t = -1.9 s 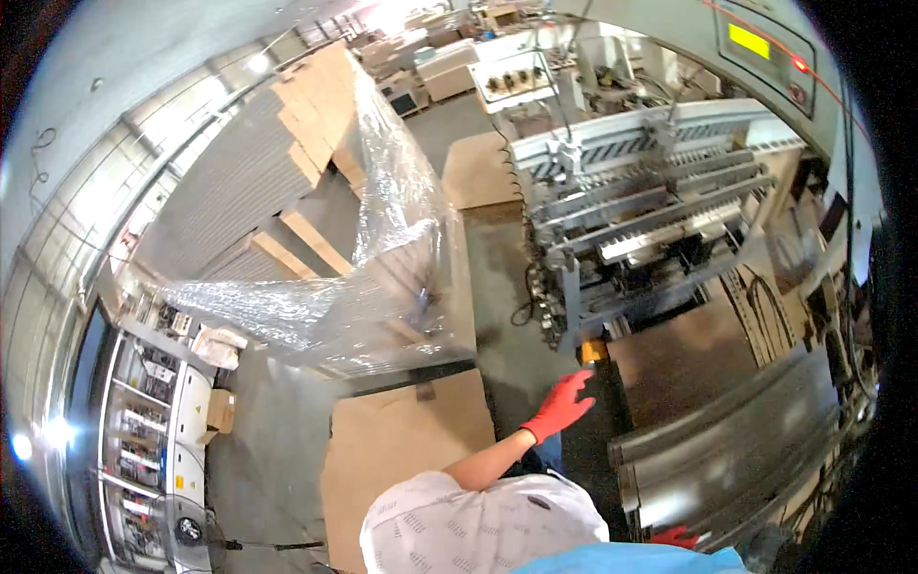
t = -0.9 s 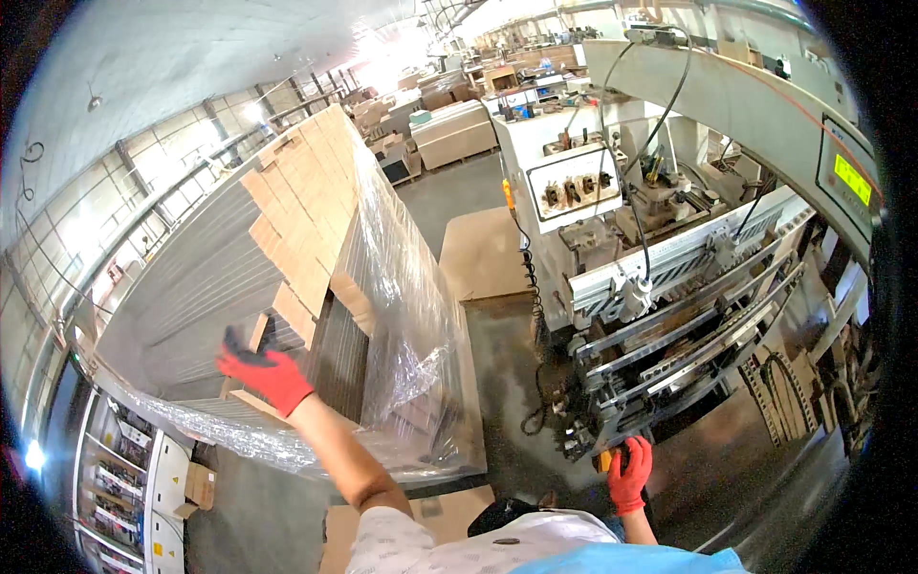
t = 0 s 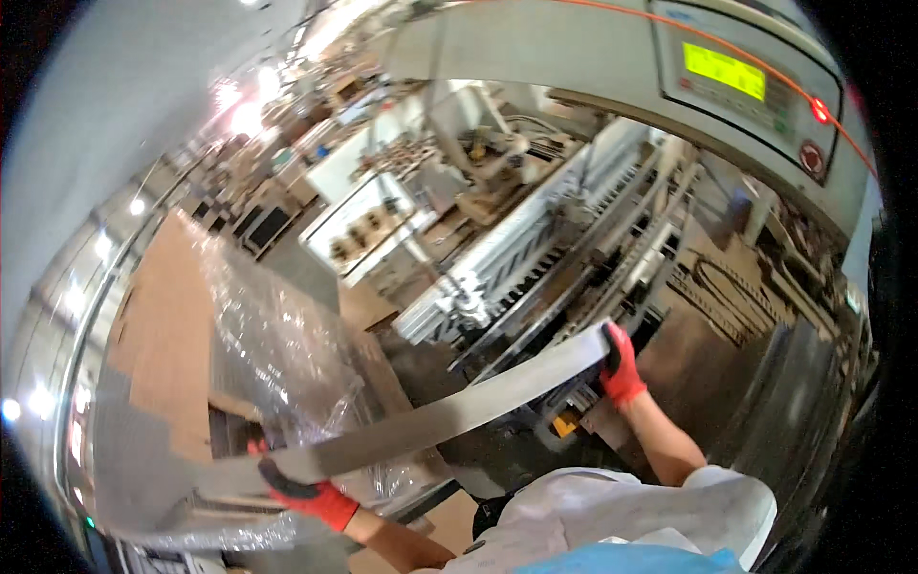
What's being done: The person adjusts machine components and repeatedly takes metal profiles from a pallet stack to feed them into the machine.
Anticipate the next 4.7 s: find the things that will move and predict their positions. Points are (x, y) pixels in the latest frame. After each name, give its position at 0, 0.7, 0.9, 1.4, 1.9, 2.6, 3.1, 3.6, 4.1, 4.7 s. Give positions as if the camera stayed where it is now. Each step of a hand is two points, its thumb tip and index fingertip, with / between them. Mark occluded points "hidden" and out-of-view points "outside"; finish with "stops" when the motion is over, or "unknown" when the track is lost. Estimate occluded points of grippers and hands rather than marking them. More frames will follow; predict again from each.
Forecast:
long grey strip: (438, 419) (481, 339) (477, 338) (473, 346) (458, 358) (439, 365) (467, 348) (469, 344) (483, 323) (606, 392)
left hand: (285, 461)/(265, 449) (362, 446)/(354, 440) (359, 434)/(351, 429) (354, 443)/(353, 436) (366, 432)/(360, 428) (415, 392)/(401, 382) (412, 404)/(398, 388) (410, 405)/(392, 389) (426, 394)/(413, 373) (506, 473)/(494, 450)
right hand: (613, 326)/(605, 324) (526, 299)/(538, 289) (528, 304)/(537, 292) (542, 298)/(549, 279) (558, 289)/(557, 274) (567, 299)/(568, 287) (564, 319)/(563, 310) (556, 320)/(557, 314) (504, 380)/(500, 377) (587, 382)/(591, 385)

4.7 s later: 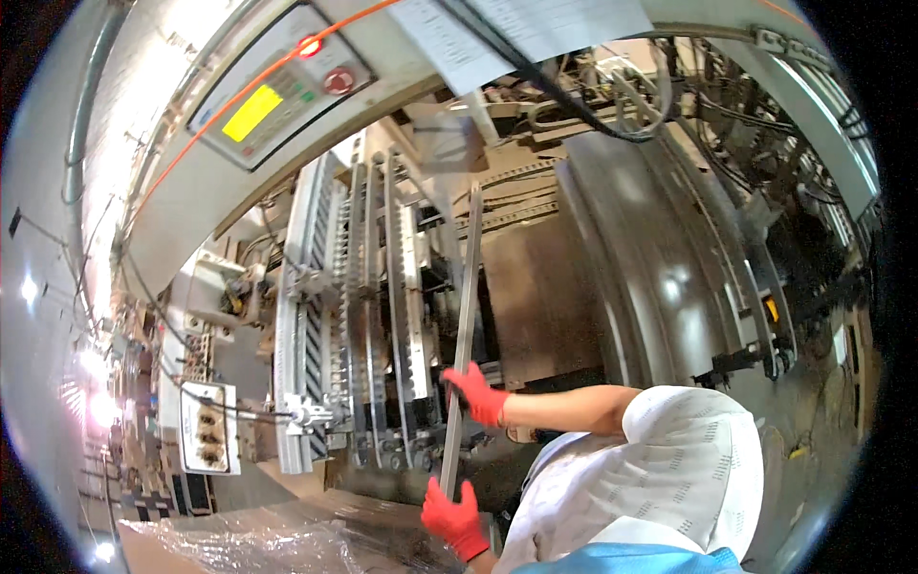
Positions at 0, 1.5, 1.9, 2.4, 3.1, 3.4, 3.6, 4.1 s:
long grey strip: (460, 366) (699, 264) hidden hidden hidden hidden hidden hidden
long grey strip: hidden hidden hidden outside hidden outside (386, 550) (374, 428)
left hand: (466, 485)/(438, 482) (544, 471)/(535, 456) (476, 479)/(456, 472) outside outside outside outside (389, 563)/(382, 559)
right hand: (437, 376)/(450, 372) (700, 271)/(705, 250) (644, 272)/(643, 255) (473, 393)/(455, 386) (445, 498)/(429, 494) (412, 429)/(404, 442) (455, 335)/(445, 343) (374, 375)/(385, 349)

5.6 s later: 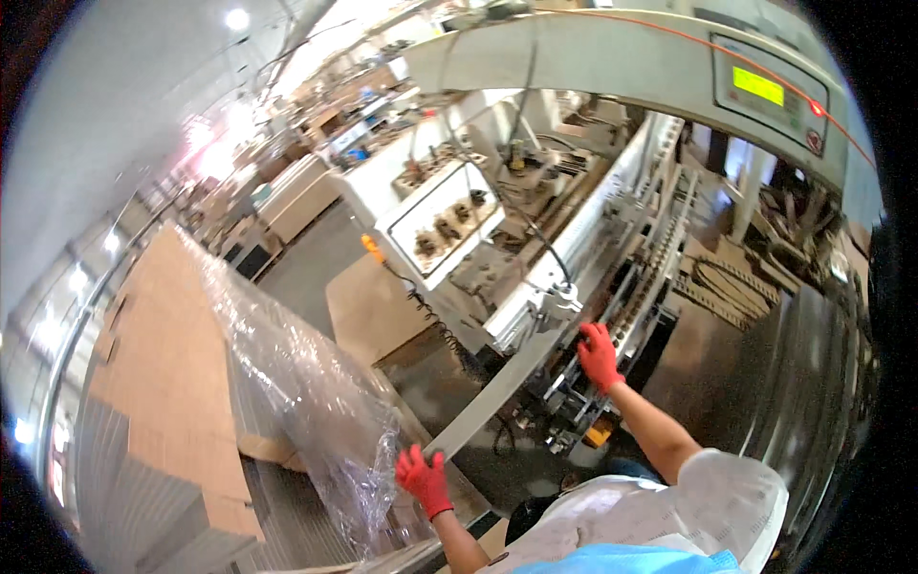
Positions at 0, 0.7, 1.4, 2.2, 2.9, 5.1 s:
long grey strip: (526, 357) (524, 361) (521, 360) (605, 346) (812, 427) hidden
left hand: (431, 459)/(408, 455) (445, 458)/(428, 447) (448, 453)/(428, 440) (530, 461)/(518, 439) (662, 489)/(668, 461) (227, 546)/(204, 538)
right hand: (582, 347)/(582, 332) (580, 371)/(580, 364) (575, 367)/(578, 364) (565, 423)/(584, 406) (809, 435)/(825, 423) (661, 437)/(660, 420)

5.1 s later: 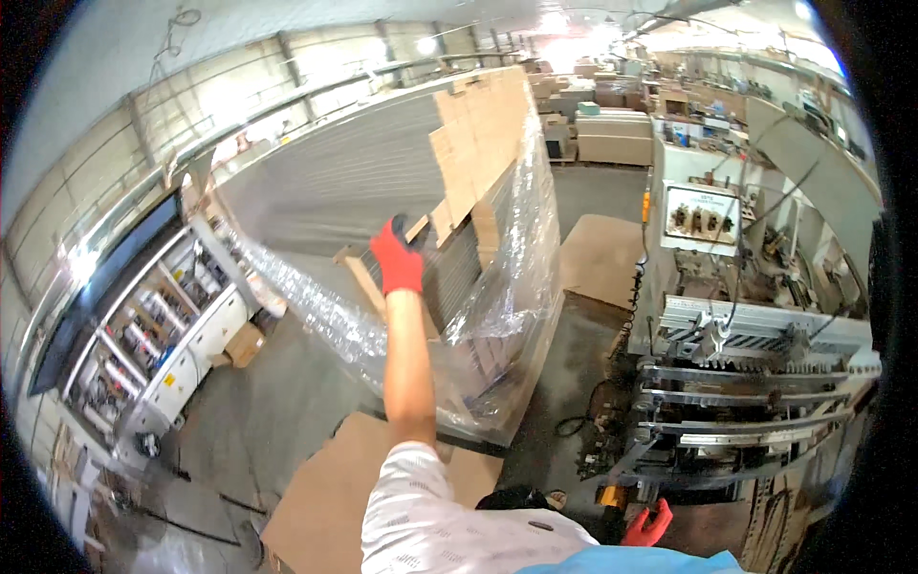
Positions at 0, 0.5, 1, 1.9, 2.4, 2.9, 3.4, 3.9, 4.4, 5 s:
long grey strip: (359, 244) (508, 336) (642, 404) (662, 370) (667, 368) (660, 366) (653, 365) (654, 366) (659, 368) (665, 362)
left hand: (412, 229)/(402, 214) (516, 329)/(523, 297) (494, 352)/(485, 341) (515, 352)/(511, 348) (522, 350)/(513, 342) (526, 351)/(518, 342) (550, 363)/(552, 335) (544, 358)/(551, 340) (548, 359)/(554, 338) (586, 365)/(599, 342)
right hand: (649, 511)/(665, 499) (685, 454)/(677, 439) (735, 440)/(731, 439) (722, 383)/(726, 382) (724, 388)/(729, 378) (722, 388)/(729, 380) (690, 414)/(694, 405) (690, 415)/(694, 408) (689, 416)/(693, 409) (663, 414)/(664, 411)

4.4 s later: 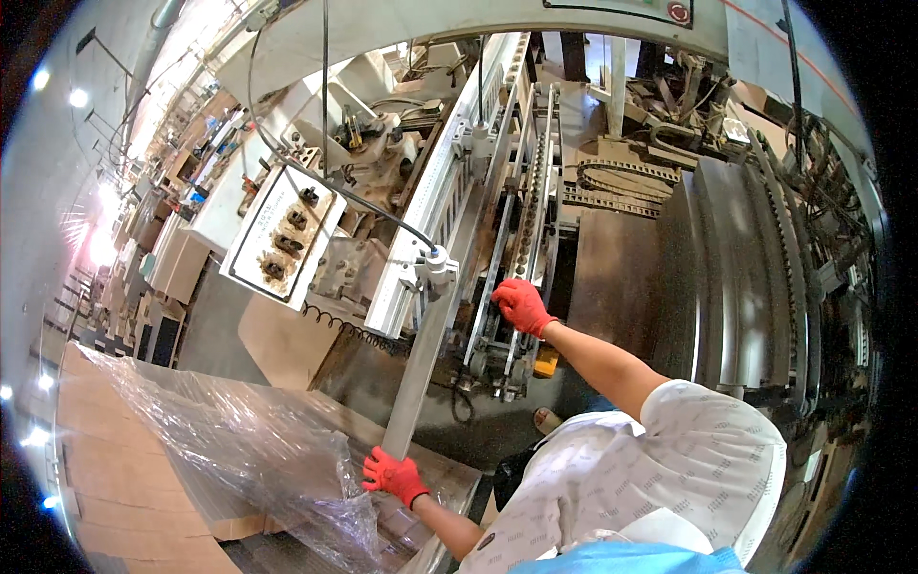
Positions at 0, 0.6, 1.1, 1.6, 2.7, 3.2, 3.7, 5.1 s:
long grey strip: (433, 327) (430, 320) (503, 327) (689, 277) (762, 294) hidden hidden hidden
left hand: (401, 459)/(378, 451) (415, 418)/(390, 399) (476, 432)/(453, 413) (624, 393)/(600, 352) (628, 398)/(608, 364) (611, 395)/(586, 369) outside (399, 500)/(376, 478)
right hand: (504, 303)/(498, 297) (499, 341)/(495, 339) (525, 369)/(527, 347) (685, 254)/(702, 254) (771, 292)/(780, 283) (769, 284)/(775, 275) (661, 277)/(660, 259) (567, 320)/(546, 318)

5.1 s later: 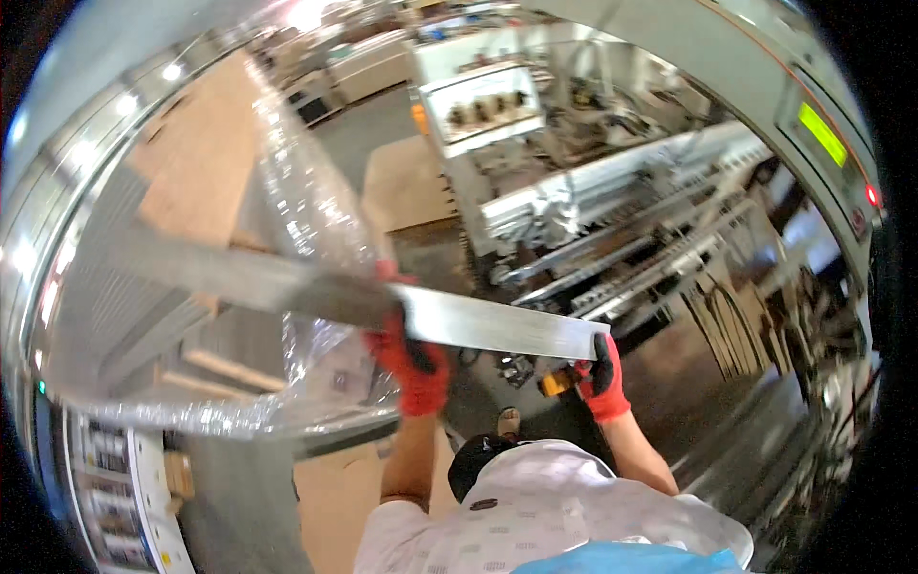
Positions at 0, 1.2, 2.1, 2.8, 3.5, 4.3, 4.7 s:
long grey strip: (380, 304) (520, 265) (525, 262) (518, 267) (511, 268) (543, 257) (607, 324)
left hand: (385, 323)/(387, 297) (367, 334)/(367, 325) (379, 324)/(364, 320) (400, 327)/(392, 308) (401, 324)/(391, 303) (448, 326)/(444, 299) (514, 377)/(511, 341)
right hand: (605, 343)/(595, 329) (579, 253)/(587, 250) (580, 253)/(585, 246) (574, 295)/(576, 286) (573, 294)/(575, 287) (519, 330)/(518, 321) (559, 325)/(585, 338)

